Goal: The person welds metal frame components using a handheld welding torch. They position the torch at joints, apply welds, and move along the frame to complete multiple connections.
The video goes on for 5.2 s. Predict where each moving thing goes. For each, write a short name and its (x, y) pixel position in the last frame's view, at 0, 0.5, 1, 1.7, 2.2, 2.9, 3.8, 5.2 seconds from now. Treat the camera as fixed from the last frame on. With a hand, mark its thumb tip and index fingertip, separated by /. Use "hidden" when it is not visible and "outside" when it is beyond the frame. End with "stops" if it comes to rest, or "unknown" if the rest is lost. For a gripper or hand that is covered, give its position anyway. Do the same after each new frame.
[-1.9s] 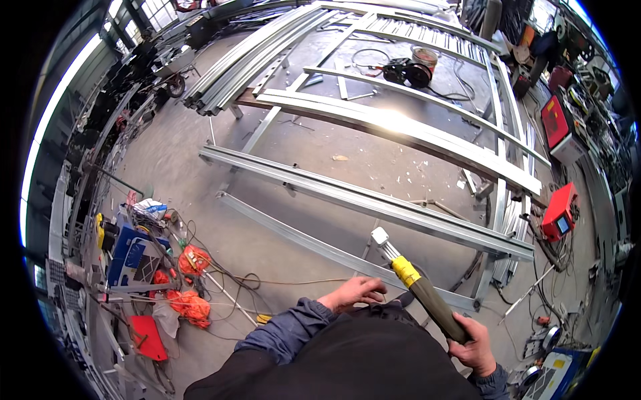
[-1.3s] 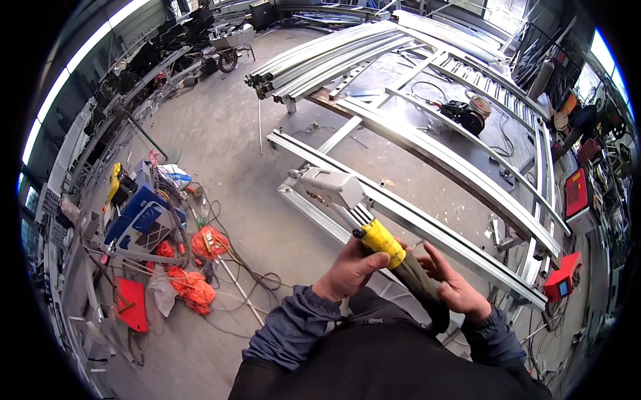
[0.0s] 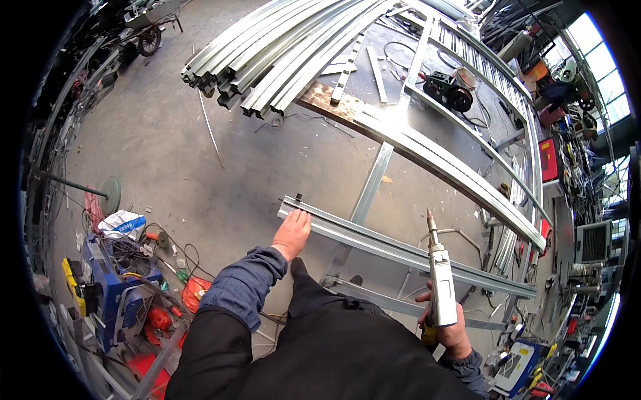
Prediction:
handheld laser welding torch: (441, 285) (411, 273) (363, 255) (316, 250) (311, 248) (311, 247) (315, 249) (319, 251)
left hand: (305, 229)/(308, 213) (338, 244)/(345, 224) (349, 237)/(349, 227) (353, 239)/(351, 226) (353, 236)/(352, 228) (353, 238)/(351, 229) stops
right hand: (434, 310)/(426, 294) (406, 296)/(400, 282) (377, 273)/(369, 261) (329, 260)/(329, 252) (325, 260)/(325, 249) (323, 259)/(323, 247) (327, 262)/(330, 254) (333, 263)/(331, 254)

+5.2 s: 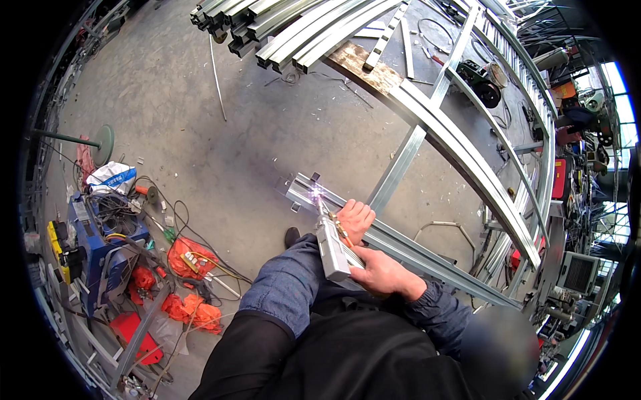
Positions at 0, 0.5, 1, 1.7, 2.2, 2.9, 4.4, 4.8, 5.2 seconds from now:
handheld laser welding torch: (332, 250) (397, 228) (367, 194) (365, 193) (365, 194) (369, 196) (380, 193) (367, 194) (364, 196)
left hand: (366, 234)/(367, 219) (365, 233)/(365, 220) (361, 239)/(363, 228) (355, 244)/(358, 231) (357, 242)/(361, 227) (354, 246)/(363, 227) (360, 233)/(363, 230) (360, 239)/(361, 231) (361, 241)/(362, 232)
right hand: (348, 270)/(345, 254) (413, 248)/(392, 250) (381, 204)/(371, 223) (378, 204)/(374, 220) (378, 205)/(373, 222) (381, 207)/(376, 224) (395, 203)/(383, 223) (381, 205)/(377, 221) (377, 208)/(374, 223)

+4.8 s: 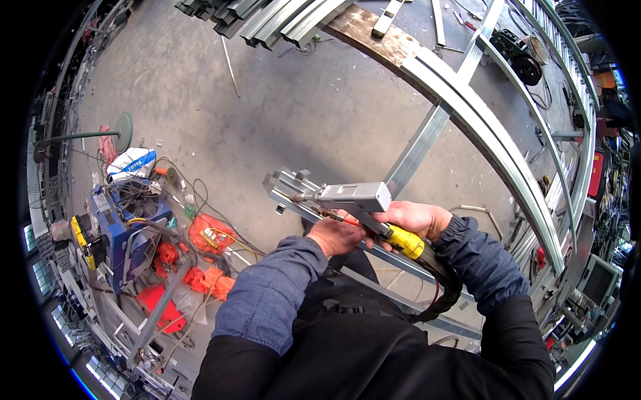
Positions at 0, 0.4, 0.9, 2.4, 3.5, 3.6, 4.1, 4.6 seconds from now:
handheld laser welding torch: (356, 200) (353, 202) (354, 202) (393, 214) (454, 363) (458, 361) (496, 351) (453, 339)
left hand: (358, 240)/(360, 231) (359, 241)/(362, 231) (355, 237)/(356, 234) (357, 243)/(362, 224) (408, 395)/(422, 384) (416, 393)/(427, 384) (455, 342)/(462, 331) (423, 277)/(441, 270)
right hand: (370, 216)/(365, 234) (366, 218)/(363, 234) (368, 219)/(365, 236) (406, 237)/(387, 248) (436, 390)/(446, 365) (442, 388)/(455, 362) (485, 369)/(488, 352) (457, 356)/(460, 335)

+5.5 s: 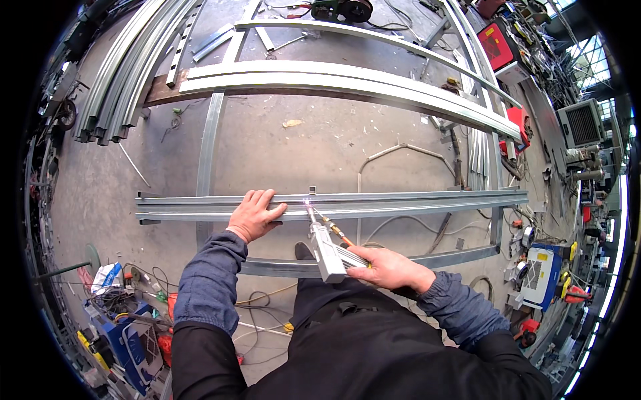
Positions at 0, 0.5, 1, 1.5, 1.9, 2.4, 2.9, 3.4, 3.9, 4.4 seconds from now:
handheld laser welding torch: (327, 254) (328, 255) (329, 255) (330, 255) (332, 255) (333, 255) (335, 255) (338, 256) (421, 231) (362, 180)
left hand: (277, 224)/(285, 205) (276, 224)/(285, 206) (276, 225)/(285, 206) (276, 224)/(285, 205) (276, 225)/(278, 194) (275, 224)/(276, 188) (276, 224)/(276, 188) (275, 223)/(275, 187) (282, 220)/(271, 195) (278, 221)/(270, 195)
right hand: (350, 272)/(350, 249) (350, 273)/(349, 252) (350, 273)/(350, 252) (352, 273)/(351, 252) (353, 274)/(352, 253) (354, 273)/(354, 254) (356, 274)/(353, 254) (358, 276)/(353, 255) (449, 247)/(424, 229) (385, 177)/(386, 192)

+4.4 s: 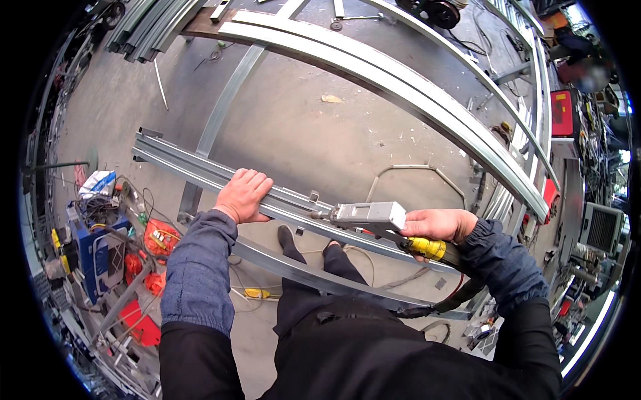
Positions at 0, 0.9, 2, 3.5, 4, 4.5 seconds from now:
right hand: (396, 228)/(390, 240) (392, 221)/(388, 233) (394, 228)/(390, 238) (399, 228)/(397, 239) (401, 229)/(398, 241) (409, 225)/(401, 238)

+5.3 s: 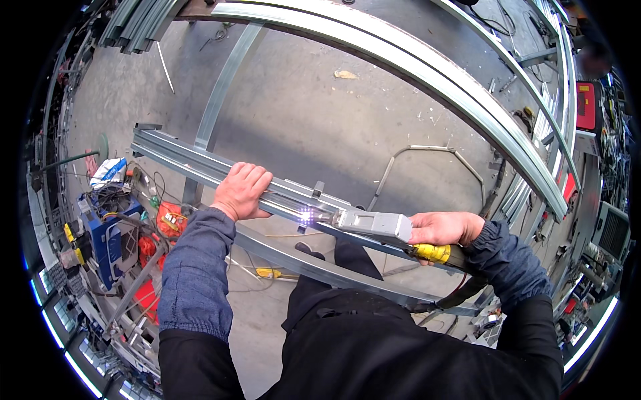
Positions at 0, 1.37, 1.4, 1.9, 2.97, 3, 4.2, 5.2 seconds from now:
handheld laser welding torch: (376, 226) (385, 239) (391, 243) (446, 358) (496, 329) (495, 327) (494, 317) (493, 315)
left hand: (269, 206)/(269, 177) (269, 205)/(267, 177) (269, 205)/(267, 177) (265, 203)/(265, 176) (448, 270)/(469, 262) (448, 270)/(469, 262) (476, 277)/(487, 269) (478, 279)/(488, 271)
right hand: (401, 238)/(389, 241) (414, 259)/(401, 259) (418, 262)/(403, 261) (444, 379)/(450, 358) (495, 345)/(499, 326) (494, 345)/(498, 325) (496, 332)/(498, 313) (496, 329)/(497, 312)

